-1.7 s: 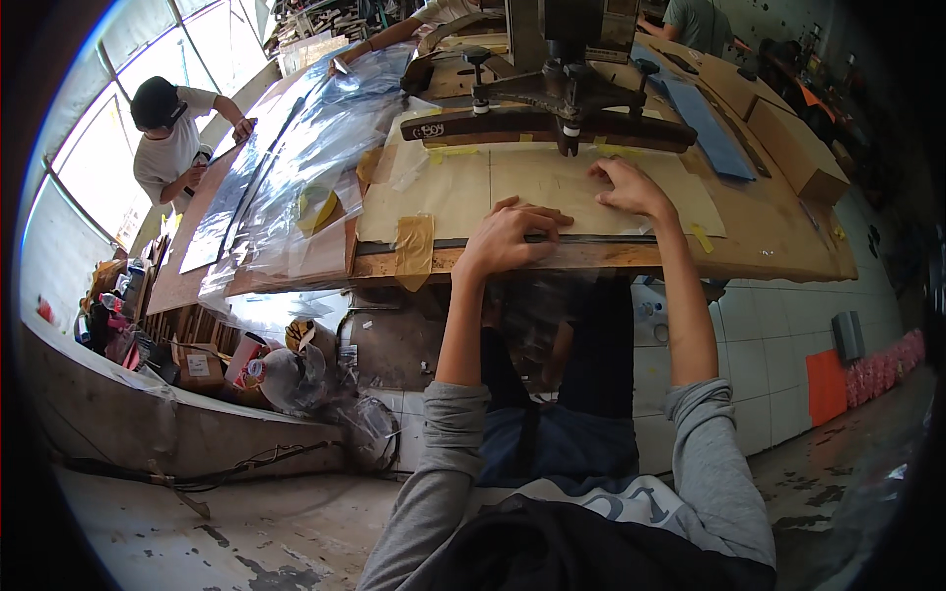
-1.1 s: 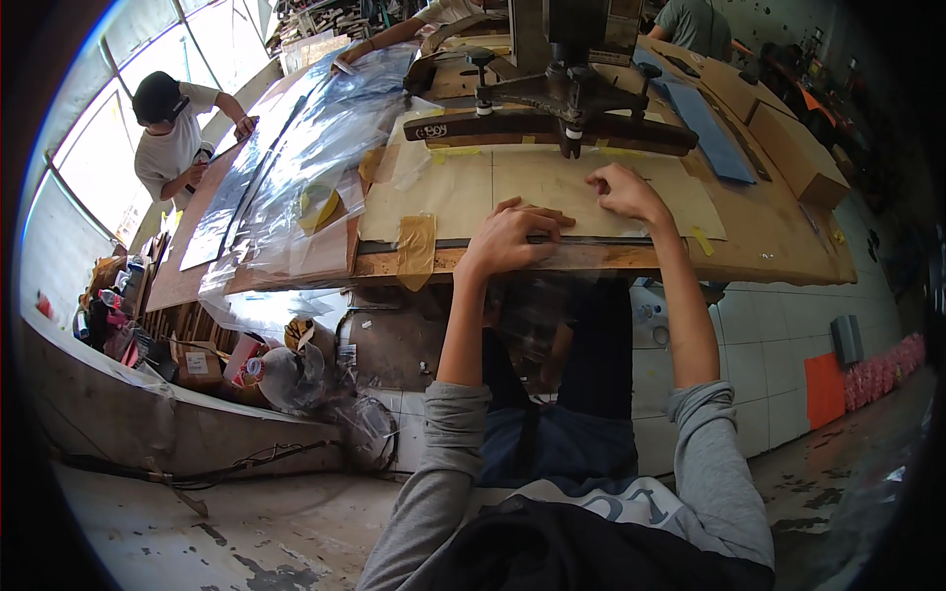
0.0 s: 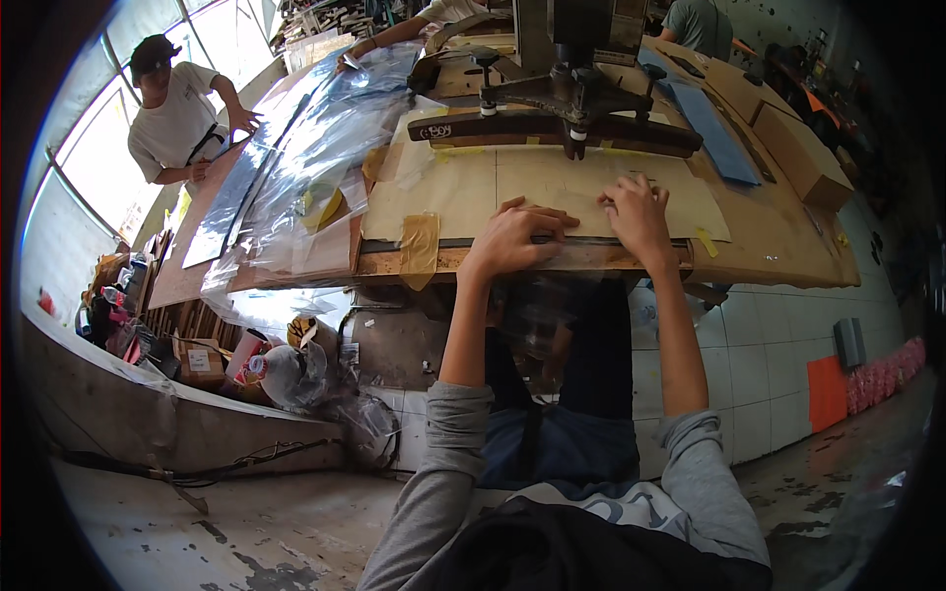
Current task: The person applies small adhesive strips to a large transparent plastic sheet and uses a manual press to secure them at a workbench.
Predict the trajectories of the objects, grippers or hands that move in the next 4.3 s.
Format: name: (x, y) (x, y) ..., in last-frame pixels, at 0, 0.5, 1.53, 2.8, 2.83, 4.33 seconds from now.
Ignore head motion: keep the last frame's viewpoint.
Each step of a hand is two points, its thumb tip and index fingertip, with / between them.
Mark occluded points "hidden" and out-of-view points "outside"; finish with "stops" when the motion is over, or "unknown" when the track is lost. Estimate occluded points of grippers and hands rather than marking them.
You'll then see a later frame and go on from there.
transparent plastic sheet: (575, 232) (575, 229) (565, 212) (567, 209) (567, 209) (563, 219)
left hand: (552, 251)/(554, 245) (552, 229)/(554, 223) (550, 218)/(549, 211) (552, 219)/(549, 213) (552, 218)/(550, 211) (535, 231)/(540, 211)
right hand: (609, 207)/(606, 201) (598, 201)/(593, 183) (586, 169)/(573, 156) (579, 166)/(572, 155) (579, 167)/(570, 155) (590, 180)/(584, 159)

